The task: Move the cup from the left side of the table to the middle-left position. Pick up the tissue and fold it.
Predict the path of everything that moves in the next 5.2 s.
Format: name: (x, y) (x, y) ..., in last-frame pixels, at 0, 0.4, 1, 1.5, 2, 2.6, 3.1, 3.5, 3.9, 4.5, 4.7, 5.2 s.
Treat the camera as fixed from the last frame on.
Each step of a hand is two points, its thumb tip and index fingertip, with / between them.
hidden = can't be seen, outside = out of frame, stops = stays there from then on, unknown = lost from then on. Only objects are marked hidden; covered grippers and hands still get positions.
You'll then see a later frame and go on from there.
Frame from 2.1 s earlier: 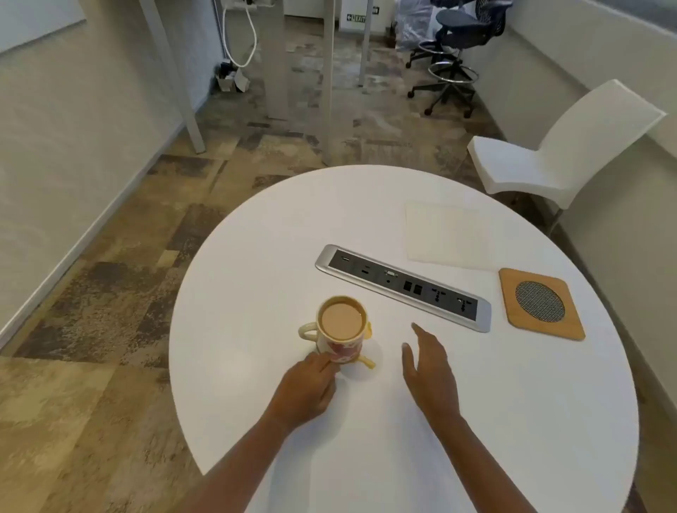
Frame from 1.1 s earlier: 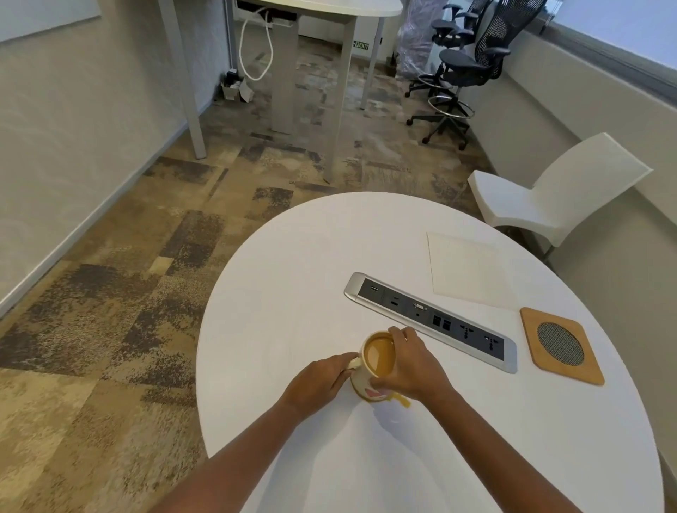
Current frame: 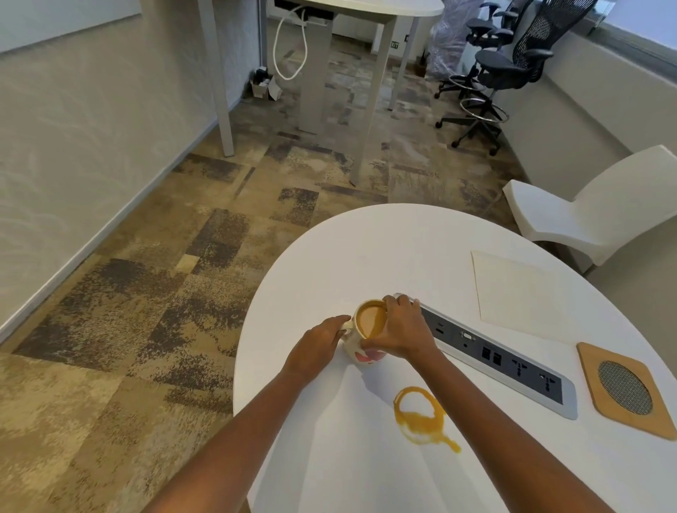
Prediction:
white paper tissue: (519, 295) (519, 295) (519, 295) (519, 295) (519, 295) (519, 295) (517, 294) (525, 294) (553, 280) (591, 306) (577, 332) (514, 355)
left hand: (338, 329)/(347, 315) (336, 330)/(342, 315) (401, 333)/(409, 306) (476, 402)/(486, 375) (500, 336)/(497, 315) (484, 316)/(475, 314) (494, 309)/(478, 303) (511, 298)/(497, 300) (586, 288)/(582, 294) (557, 293)/(535, 273) (543, 307)/(511, 288) (507, 344)/(521, 352)
right hand: (359, 343)/(382, 304) (355, 344)/(380, 304) (433, 352)/(454, 333) (528, 404)/(535, 388) (569, 359)/(559, 337) (542, 343)/(541, 322) (541, 344)/(541, 322) (543, 343)/(542, 322) (571, 315)/(582, 292) (649, 324)/(646, 317) (641, 351)/(646, 345) (574, 370)/(564, 344)

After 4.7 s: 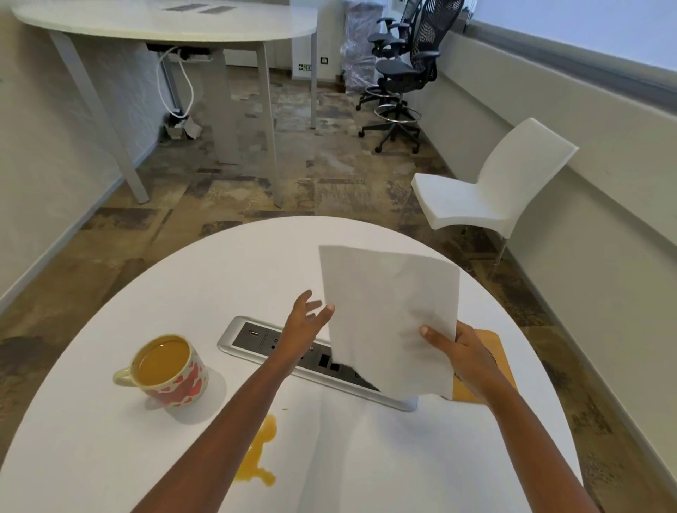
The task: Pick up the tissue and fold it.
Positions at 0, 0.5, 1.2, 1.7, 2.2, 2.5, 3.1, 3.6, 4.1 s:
white paper tissue: (391, 319) (333, 358) (271, 353) (246, 362) (254, 417) (271, 416) (268, 455) (263, 452) (252, 347)
left hand: (332, 304)/(315, 289) (289, 353)/(304, 358) (241, 393)/(262, 392) (206, 394)/(230, 390) (197, 377)/(213, 384) (230, 410)/(238, 391) (219, 428)/(226, 435) (225, 424)/(232, 419) (116, 356)/(129, 335)
right hand: (421, 329)/(416, 323) (359, 365)/(357, 338) (243, 404)/(259, 359) (194, 428)/(233, 374) (245, 412)/(258, 398) (267, 411)/(270, 402) (307, 438)/(285, 441) (249, 445)/(237, 440) (237, 352)/(228, 322)

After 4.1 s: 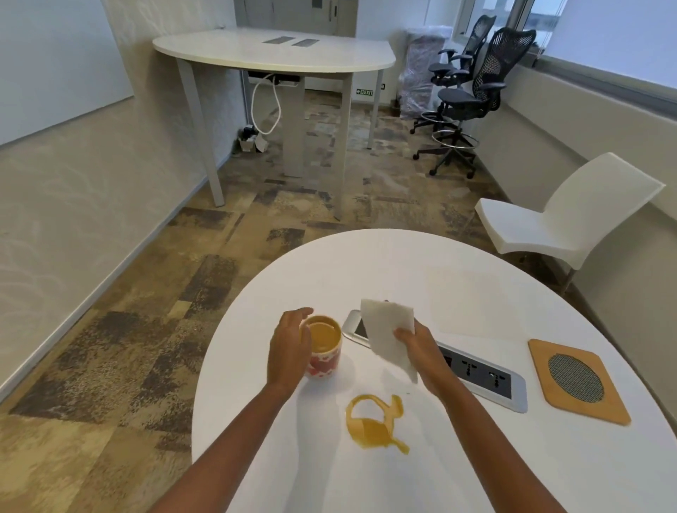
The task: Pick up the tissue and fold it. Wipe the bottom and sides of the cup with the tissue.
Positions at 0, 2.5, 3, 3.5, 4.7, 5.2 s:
white paper tissue: (388, 334) hidden hidden (311, 353) (297, 317) (307, 320)
left hand: (304, 324)/(309, 310) (299, 339)/(312, 329) (298, 336)/(310, 322) (295, 335)/(310, 321) (293, 335)/(298, 321) (295, 341)/(283, 316)

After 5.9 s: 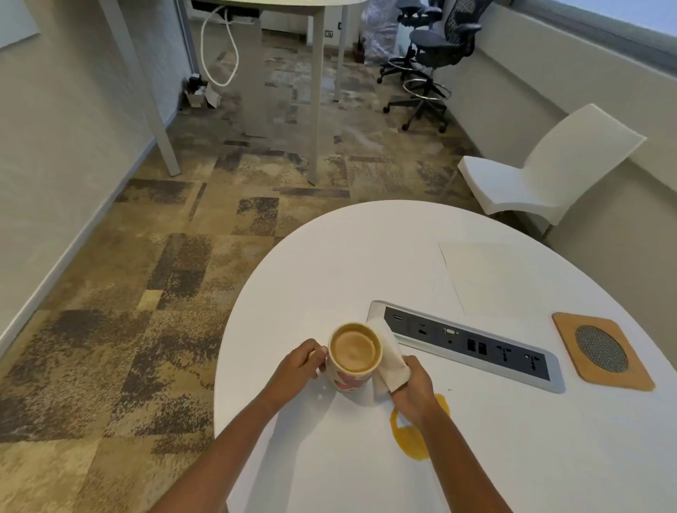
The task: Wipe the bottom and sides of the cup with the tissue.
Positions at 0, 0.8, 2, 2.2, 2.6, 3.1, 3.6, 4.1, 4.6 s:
white mug with red hearts: (353, 356) (354, 357) (373, 322) (386, 311) (400, 298) (384, 295) (385, 300) (392, 302) (391, 299)
white paper tissue: (389, 358) (404, 370) (386, 360) (371, 351) (368, 339) (363, 345) (381, 356) (393, 358) (378, 354)
left hand: (320, 349)/(322, 363) (328, 335)/(312, 361) (336, 291)/(336, 316) (348, 277)/(345, 301) (364, 264)/(364, 282) (348, 263)/(344, 282) (347, 269)/(338, 296) (353, 273)/(345, 311) (353, 271)/(344, 298)
right hand: (396, 363)/(397, 366) (415, 372)/(412, 363) (413, 335)/(383, 317) (399, 326)/(374, 310) (377, 321)/(359, 301) (387, 340)/(369, 327) (414, 338)/(396, 325) (429, 326)/(406, 310) (406, 309)/(378, 298)

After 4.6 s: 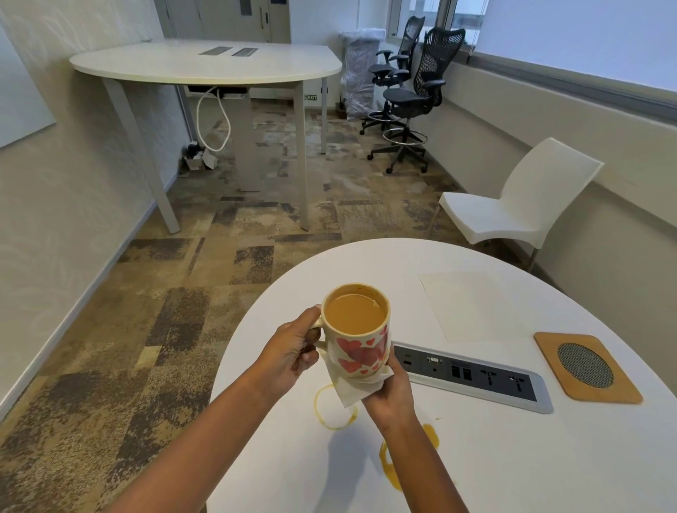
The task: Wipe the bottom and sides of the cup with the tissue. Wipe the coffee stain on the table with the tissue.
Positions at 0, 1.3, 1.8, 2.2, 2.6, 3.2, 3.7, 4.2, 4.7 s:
white mug with red hearts: (357, 329) (357, 324) (350, 318) (359, 324) (358, 328) (330, 319) (317, 333) (314, 341) (319, 349)
white paper tissue: (357, 385) (345, 398) (415, 384) (369, 377) (360, 386) (375, 398) (359, 367) (364, 384) (339, 409)
left hand: (322, 307)/(312, 332) (322, 298)/(316, 327) (315, 292)/(311, 316) (324, 299)/(316, 324) (323, 302)/(317, 318) (295, 296)/(287, 313) (287, 314)/(282, 327) (284, 325)/(280, 338) (293, 334)/(291, 347)
right hand: (379, 339)/(353, 331) (339, 375)/(326, 383) (424, 346)/(402, 350) (374, 338)/(361, 327) (371, 365)/(365, 346) (382, 398)/(378, 374) (364, 370)/(356, 343) (332, 396)/(335, 368) (314, 439)/(306, 404)

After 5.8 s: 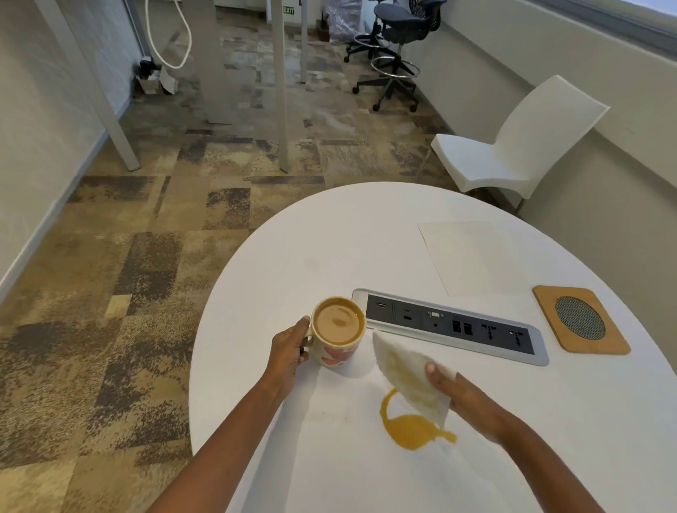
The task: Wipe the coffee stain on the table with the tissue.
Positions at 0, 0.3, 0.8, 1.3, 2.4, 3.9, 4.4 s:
white paper tissue: (413, 378) (413, 387) (358, 414) (336, 406) (327, 446) (482, 360) (461, 376)
left hand: (306, 319)/(308, 336) (306, 319)/(307, 337) (251, 370)/(255, 358) (251, 406)/(248, 406) (254, 437)/(249, 404) (338, 422)/(321, 408) (334, 432)/(315, 408)
right hand: (435, 370)/(393, 367) (436, 361)/(402, 365) (373, 376)/(354, 373) (345, 452)/(316, 409) (321, 471)/(295, 450) (497, 353)/(482, 341) (431, 383)/(430, 358)

